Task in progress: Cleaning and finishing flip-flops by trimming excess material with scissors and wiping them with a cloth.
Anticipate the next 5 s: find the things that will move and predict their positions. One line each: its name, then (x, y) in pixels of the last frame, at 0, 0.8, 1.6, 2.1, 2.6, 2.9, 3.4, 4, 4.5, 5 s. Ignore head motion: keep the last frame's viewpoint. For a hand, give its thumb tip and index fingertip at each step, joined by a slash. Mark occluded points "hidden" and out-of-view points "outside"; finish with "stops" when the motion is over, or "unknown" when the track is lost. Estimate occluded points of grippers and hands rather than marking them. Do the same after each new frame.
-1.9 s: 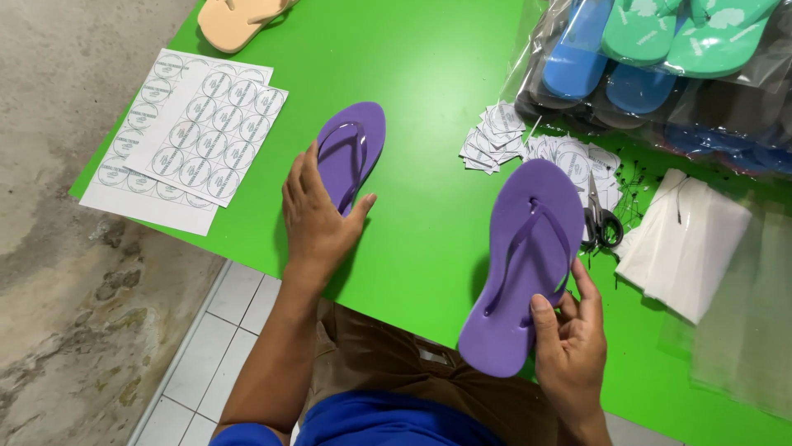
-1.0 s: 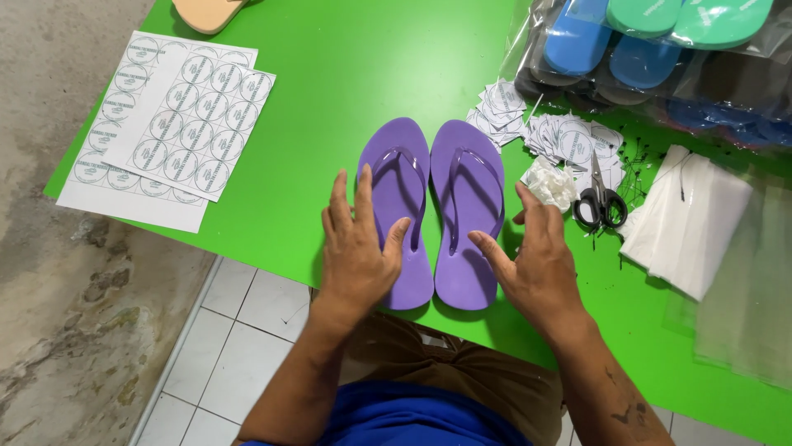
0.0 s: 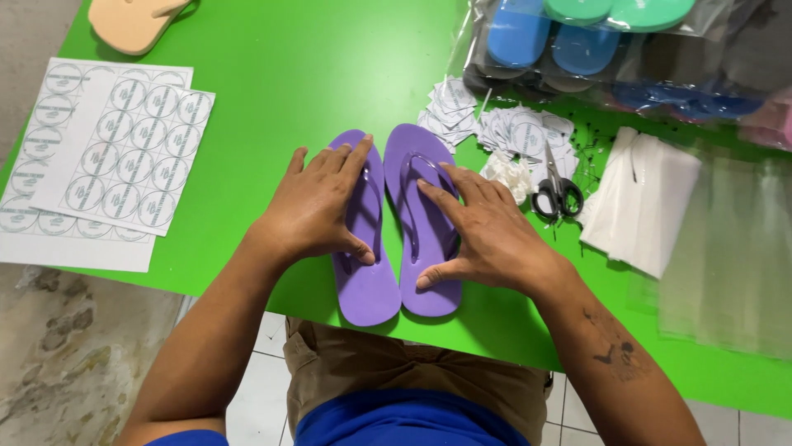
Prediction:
thin black tag fastener: hidden hidden hidden (675, 112) (657, 142) (637, 242) (518, 279) (434, 198) (396, 200) (402, 196)
left hand: (373, 268)/(369, 138) (463, 184)/(464, 142) (586, 146)/(580, 156) (685, 104)/(671, 110) (656, 134)/(653, 137) (640, 236)/(631, 243) (522, 285)/(516, 283) (373, 215)/(362, 190) (380, 205)/(374, 202) (388, 196)/(385, 197)
right hand: (418, 291)/(418, 181) (520, 316)/(548, 266) (547, 309)/(561, 280) (545, 309)/(552, 287) (567, 304)/(565, 288) (628, 315)/(668, 268) (532, 296)/(528, 296) (441, 199)/(445, 199) (419, 200)/(417, 199) (422, 198)/(429, 196)

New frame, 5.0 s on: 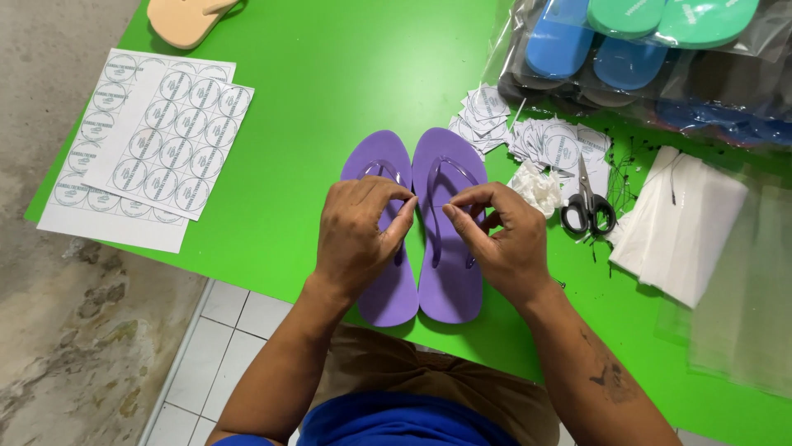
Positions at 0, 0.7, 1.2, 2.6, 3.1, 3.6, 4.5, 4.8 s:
left hand: (414, 200)/(411, 201) (432, 193)/(430, 188) (428, 192)/(427, 190) (431, 196)/(437, 192) (427, 197)/(429, 196) (430, 198)/(429, 202) (426, 197)/(426, 202) (431, 198)/(428, 196)
right hand: (448, 204)/(455, 203) (442, 197)/(443, 191) (439, 201)/(445, 195) (440, 200)/(442, 197) (439, 199)/(437, 197) (440, 201)/(443, 204) stops

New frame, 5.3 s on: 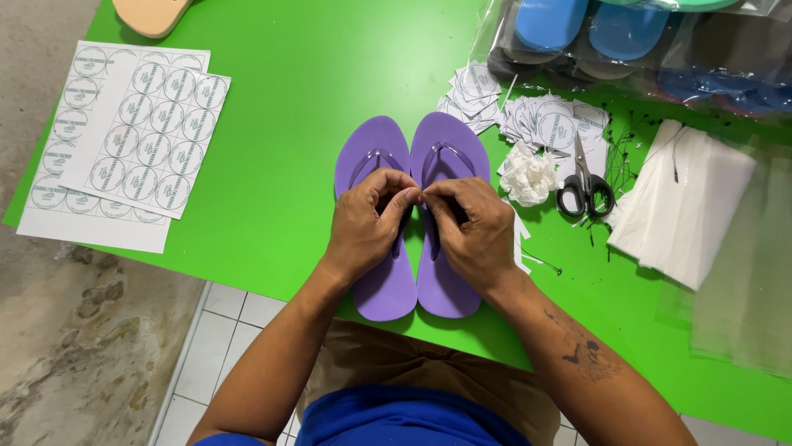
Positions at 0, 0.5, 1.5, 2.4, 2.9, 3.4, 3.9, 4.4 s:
purple flip-flop (left foot): (377, 218) (377, 218) (377, 219) (371, 111) (383, 86) stops
purple flip-flop (right foot): (449, 216) (449, 216) (449, 213) (439, 112) (452, 85) (457, 90) stops
clear plastic bag with white header: hidden hidden hidden outside outside outside (703, 276) (684, 263)
left hand: (417, 189)/(416, 191) (418, 190)/(418, 191) (420, 190)/(410, 149) (412, 82)/(409, 44) (445, 44)/(415, 13) (527, 200)/(521, 170) (584, 249)/(596, 241) (536, 254)/(535, 250)
right hand: (423, 192)/(425, 195) (422, 192)/(424, 195) (496, 287)/(502, 263) (722, 303)/(727, 313) (702, 297)/(726, 301) outside (774, 355)/outside (720, 319)/(766, 361)

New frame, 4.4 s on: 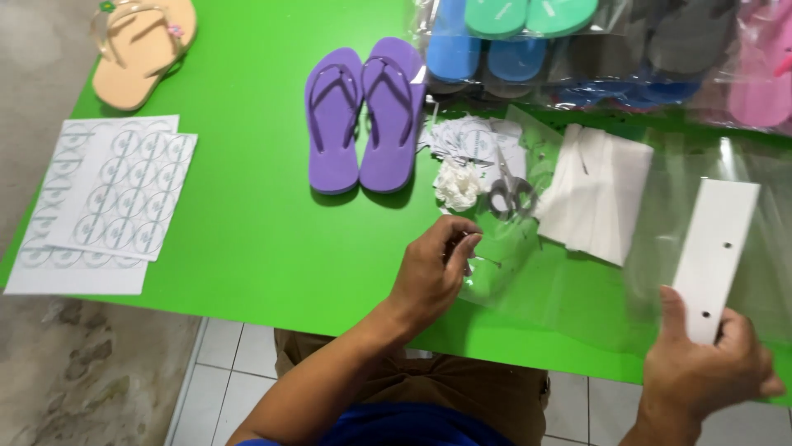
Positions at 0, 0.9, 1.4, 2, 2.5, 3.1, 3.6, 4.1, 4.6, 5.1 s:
purple flip-flop (left foot): (333, 120) (333, 120) (333, 120) (333, 120) (333, 120) (333, 120) (333, 120) (333, 120) (339, 118) (316, 13)
purple flip-flop (right foot): (391, 115) (391, 115) (391, 115) (391, 115) (391, 115) (391, 115) (391, 115) (391, 115) (391, 115) (352, 110)
clear plastic bag with white header: (606, 235) (366, 247) (337, 234) (348, 219) (350, 222) (347, 228) (338, 251) stops
left hand: (476, 243)/(475, 241) (289, 255)/(260, 235) (418, 289)/(462, 271) (418, 315)/(445, 299) (433, 310)/(430, 300) (393, 276)/(391, 243) (341, 299)/(311, 252) (323, 193)/(287, 168) (352, 136)/(303, 147) (303, 57)/(280, 47)
right hand: (660, 287)/(707, 319) (478, 272)/(478, 270) (478, 283)/(444, 266) (469, 278)/(459, 262) (471, 284)/(481, 267) (456, 313)/(463, 314) (469, 325)/(502, 288) (428, 320)/(444, 274) (437, 298)/(449, 263) (419, 269)/(430, 237)

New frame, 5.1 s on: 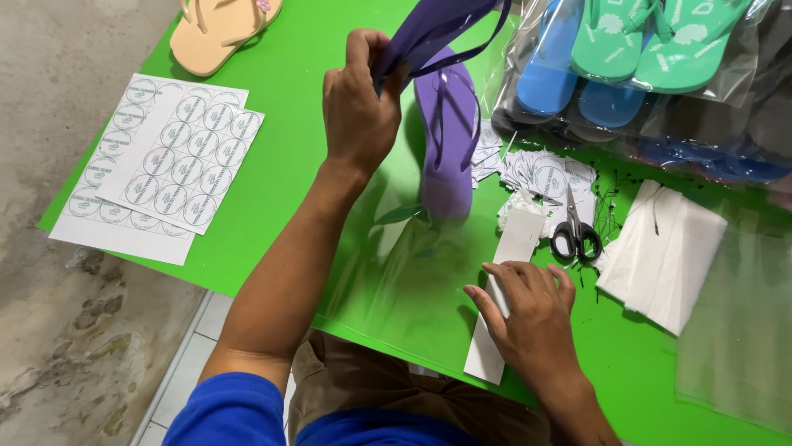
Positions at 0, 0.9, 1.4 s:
purple flip-flop (left foot): (433, 27) (414, 32) (538, 129)
purple flip-flop (right foot): (448, 130) (556, 50) (590, 188)
left hand: (405, 67)/(387, 53) (407, 41)/outside (514, 236)/(497, 197)
right hand: (469, 296)/(485, 267) (495, 70)/(570, 37) (547, 210)/(567, 197)

